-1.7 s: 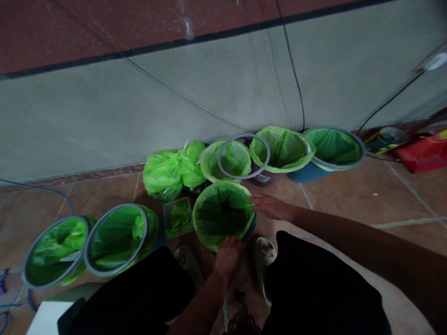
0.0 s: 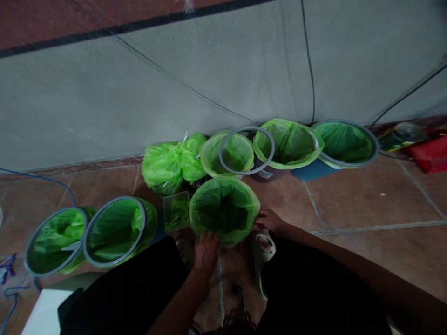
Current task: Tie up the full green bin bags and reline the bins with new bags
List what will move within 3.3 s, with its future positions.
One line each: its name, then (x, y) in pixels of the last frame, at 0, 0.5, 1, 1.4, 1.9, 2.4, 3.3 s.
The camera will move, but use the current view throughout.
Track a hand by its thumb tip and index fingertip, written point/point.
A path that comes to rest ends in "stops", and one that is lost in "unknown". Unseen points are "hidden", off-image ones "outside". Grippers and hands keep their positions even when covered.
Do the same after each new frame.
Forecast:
grey plastic bin rim ring: (247, 150) (247, 150) (247, 150) (247, 146) (221, 218) (225, 213) (226, 213)
left hand: (214, 244)/(216, 242) (200, 221)/(198, 209) (195, 201)/(199, 207) (195, 199)/(200, 205) (176, 205)/(189, 207) (194, 208)/(196, 205) (193, 209)/(193, 205)
right hand: (254, 223)/(255, 224) (252, 188)/(251, 195) (253, 178)/(252, 182) (257, 160)/(258, 164) (250, 216)/(256, 225) (256, 207)/(259, 214) (250, 199)/(251, 188)

